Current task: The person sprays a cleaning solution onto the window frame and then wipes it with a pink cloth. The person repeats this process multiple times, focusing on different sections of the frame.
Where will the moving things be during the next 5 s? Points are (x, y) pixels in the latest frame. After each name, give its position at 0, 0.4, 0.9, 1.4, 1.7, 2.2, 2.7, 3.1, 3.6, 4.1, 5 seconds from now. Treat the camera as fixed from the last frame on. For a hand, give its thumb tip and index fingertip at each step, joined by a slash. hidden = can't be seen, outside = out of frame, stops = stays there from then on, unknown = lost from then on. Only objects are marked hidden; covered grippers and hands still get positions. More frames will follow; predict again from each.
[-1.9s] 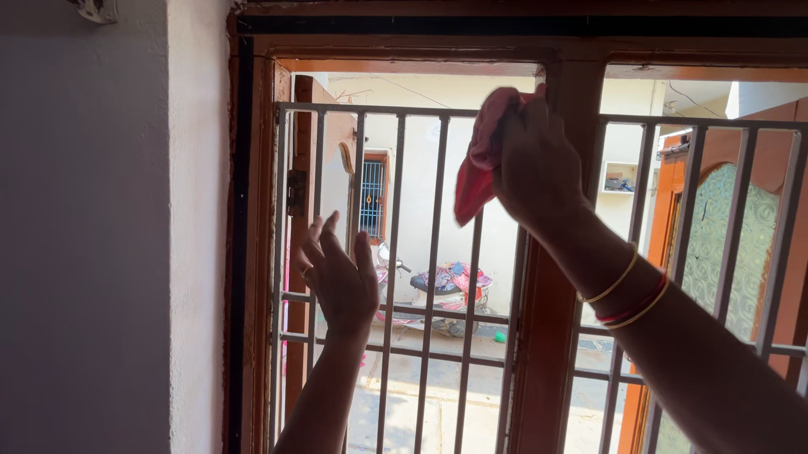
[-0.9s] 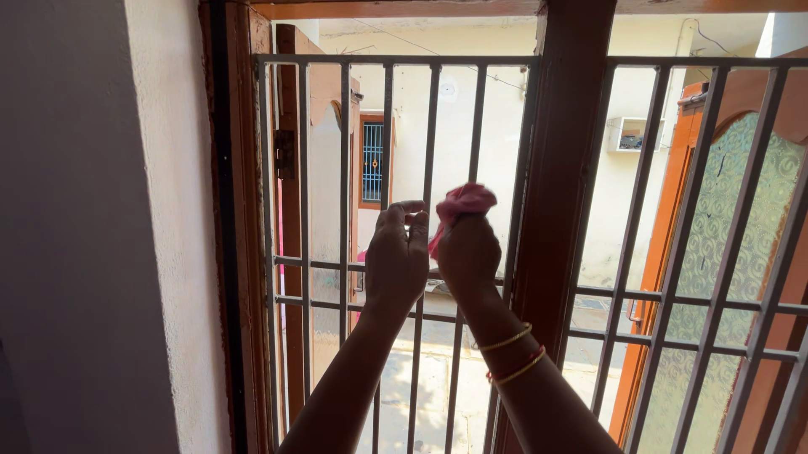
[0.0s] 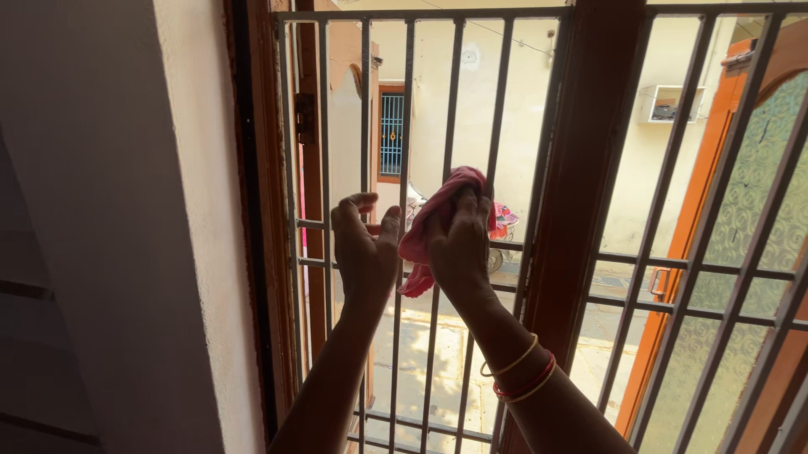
pink cloth: (436, 221) (419, 132) (423, 149) (441, 236) (410, 241) (371, 106) (384, 164) (387, 240) (346, 197) (348, 108) (351, 263)
left hand: (394, 207)/(376, 196) (421, 206)/(412, 175) (418, 244)/(422, 239) (431, 340)/(428, 334) (380, 319)/(365, 294) (403, 183)/(381, 139) (395, 233)/(391, 231) (381, 310)/(379, 306) (353, 261)/(340, 244) (367, 176)/(353, 160) (331, 335)/(329, 325)
right hand: (437, 206)/(458, 186) (428, 87)/(441, 87) (443, 108)/(431, 112) (438, 231)/(453, 217) (411, 241)/(425, 217) (386, 72)/(395, 79) (398, 142)/(401, 147) (386, 233)/(397, 223) (346, 190)/(363, 179) (360, 69)/(352, 79) (347, 260)/(351, 248)

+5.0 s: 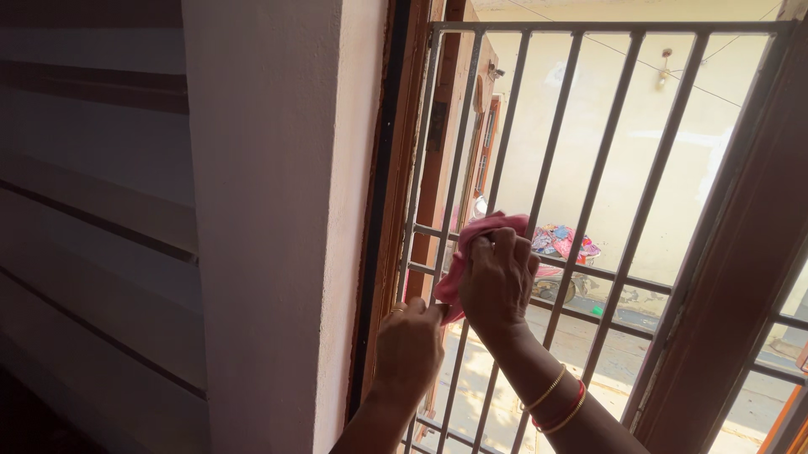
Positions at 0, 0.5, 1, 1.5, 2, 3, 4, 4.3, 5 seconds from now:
pink cloth: (470, 252) (433, 172) (451, 121) (458, 246) outside outside outside outside outside
left hand: (440, 321)/(439, 311) (444, 233)/(428, 216) (439, 218)/(447, 169) (431, 362)/(431, 336) outside outside outside outside outside
right hand: (467, 249)/(475, 237) (443, 155)/(450, 157) (467, 88)/(460, 98) (447, 263)/(446, 240) outside outside outside outside outside

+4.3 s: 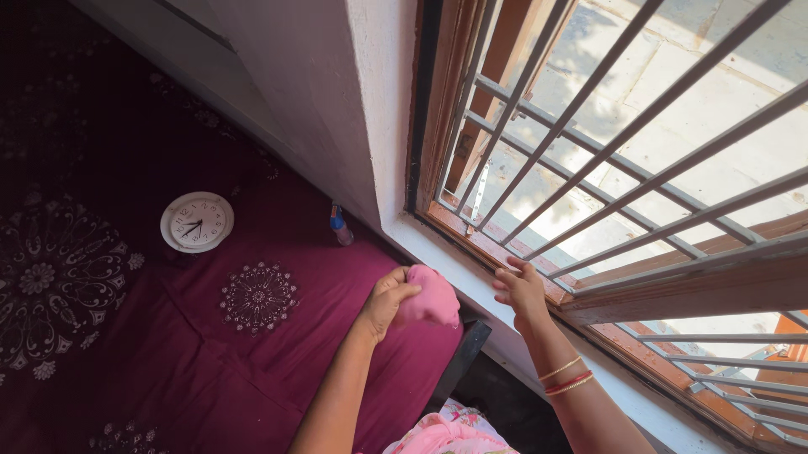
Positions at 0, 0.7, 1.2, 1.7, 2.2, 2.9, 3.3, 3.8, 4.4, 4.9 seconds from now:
pink cloth: (431, 299) (424, 295) (468, 322) hidden hidden (626, 397) (605, 345) (574, 327) (600, 373) (632, 402)
spray bottle with blue nozzle: (340, 226) (340, 226) (333, 233) (410, 246) (531, 239) (651, 296) (599, 307) (529, 308) (519, 318) (597, 321)
left hand: (416, 288)/(424, 276) (403, 263)/(404, 251) (352, 230)/(321, 221) (423, 245)/(418, 230) (539, 249)/(534, 225) (681, 323)/(676, 280) (620, 326)/(619, 294) (550, 323)/(544, 294) (540, 330)/(531, 302) (634, 345)/(605, 307)
right hand: (498, 269)/(505, 257) (433, 294)/(431, 272) (476, 316)/(476, 299) unknown

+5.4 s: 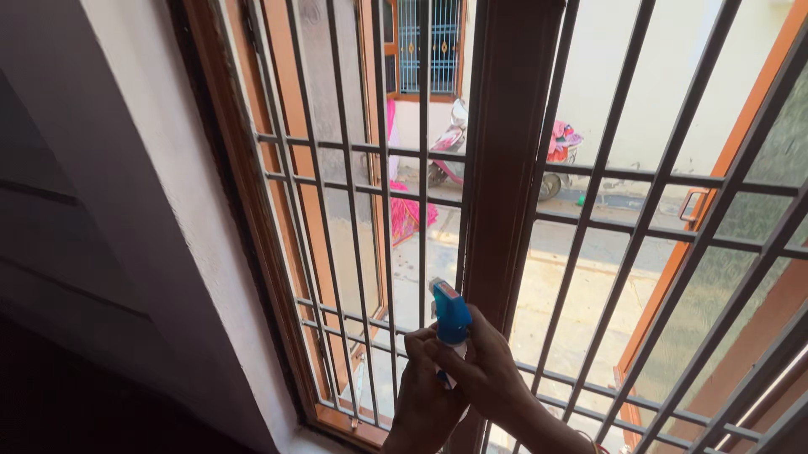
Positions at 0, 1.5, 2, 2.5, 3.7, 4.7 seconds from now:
spray bottle with blue nozzle: (452, 338) outside (507, 33) (507, 127) (495, 327) (447, 422)
left hand: (484, 372)/(441, 332) (535, 48)/(504, 31) (538, 108)/(513, 88) (528, 194)/(511, 169) (511, 397)/(492, 349) outside/(446, 424)
right hand: (433, 351)/(440, 322) outside outside/(492, 7) (470, 90)/(495, 92) (463, 298)/(477, 300) (419, 396)/(439, 393)

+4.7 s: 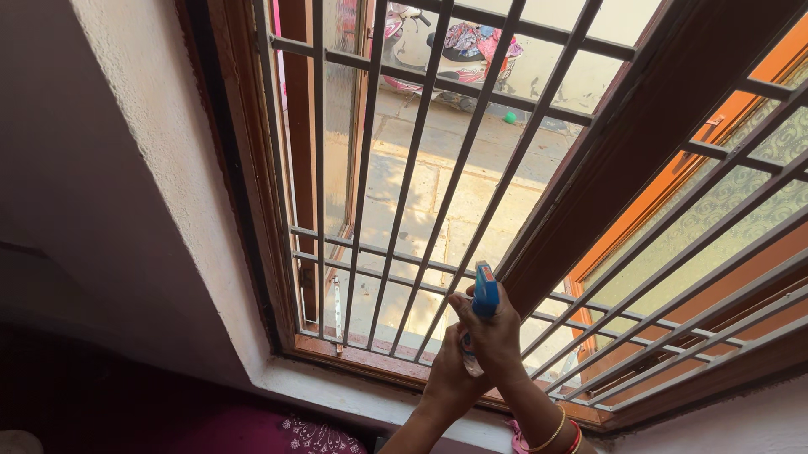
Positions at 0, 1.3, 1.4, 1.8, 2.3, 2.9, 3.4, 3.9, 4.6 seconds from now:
spray bottle with blue nozzle: (478, 322) (467, 327) (465, 333) (462, 350) (477, 343) (452, 332) (430, 327) (406, 317) (377, 310)
left hand: (502, 370)/(469, 323) (473, 363)/(453, 330) (469, 371)/(449, 332) (463, 386)/(449, 350) (469, 385)/(453, 353) (455, 370)/(438, 331) (446, 364)/(430, 330) (438, 360)/(425, 332) (427, 346)/(418, 324)
right hand: (453, 299)/(470, 294) (438, 318)/(459, 319) (436, 325)/(456, 324) (434, 340)/(454, 340) (452, 330)/(466, 327) (427, 320)/(444, 319) (404, 318)/(423, 315) (381, 315)/(405, 311) (360, 322)/(385, 294)

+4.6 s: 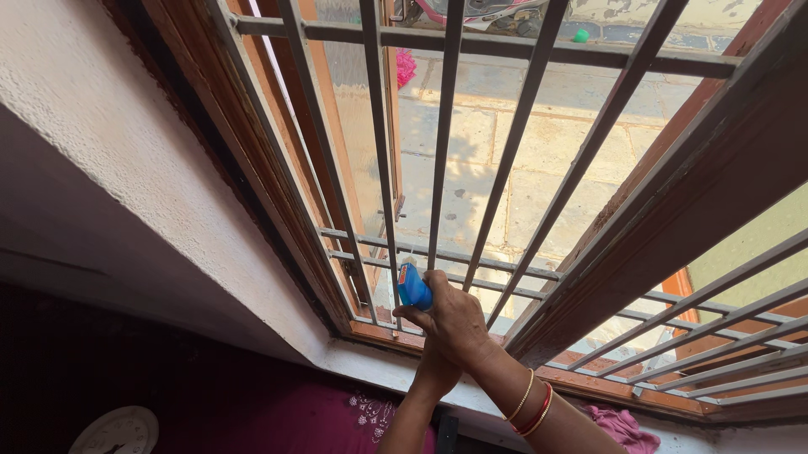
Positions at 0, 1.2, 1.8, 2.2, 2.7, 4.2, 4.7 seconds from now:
spray bottle with blue nozzle: (417, 296) (411, 284) (390, 257) (406, 277) (428, 297) (519, 340) (535, 353)
left hand: (477, 332)/(465, 307) (451, 330)/(434, 296) (427, 296)/(420, 267) (449, 316)/(439, 290) (471, 342)/(460, 312) (560, 397)/(545, 369) (561, 417)/(549, 382)
right hand: (396, 313)/(424, 279) (373, 261)/(384, 276) (336, 223)/(360, 240) (354, 246)/(378, 262) (379, 265)/(397, 279) (483, 291)/(490, 313) (526, 304)/(510, 309)

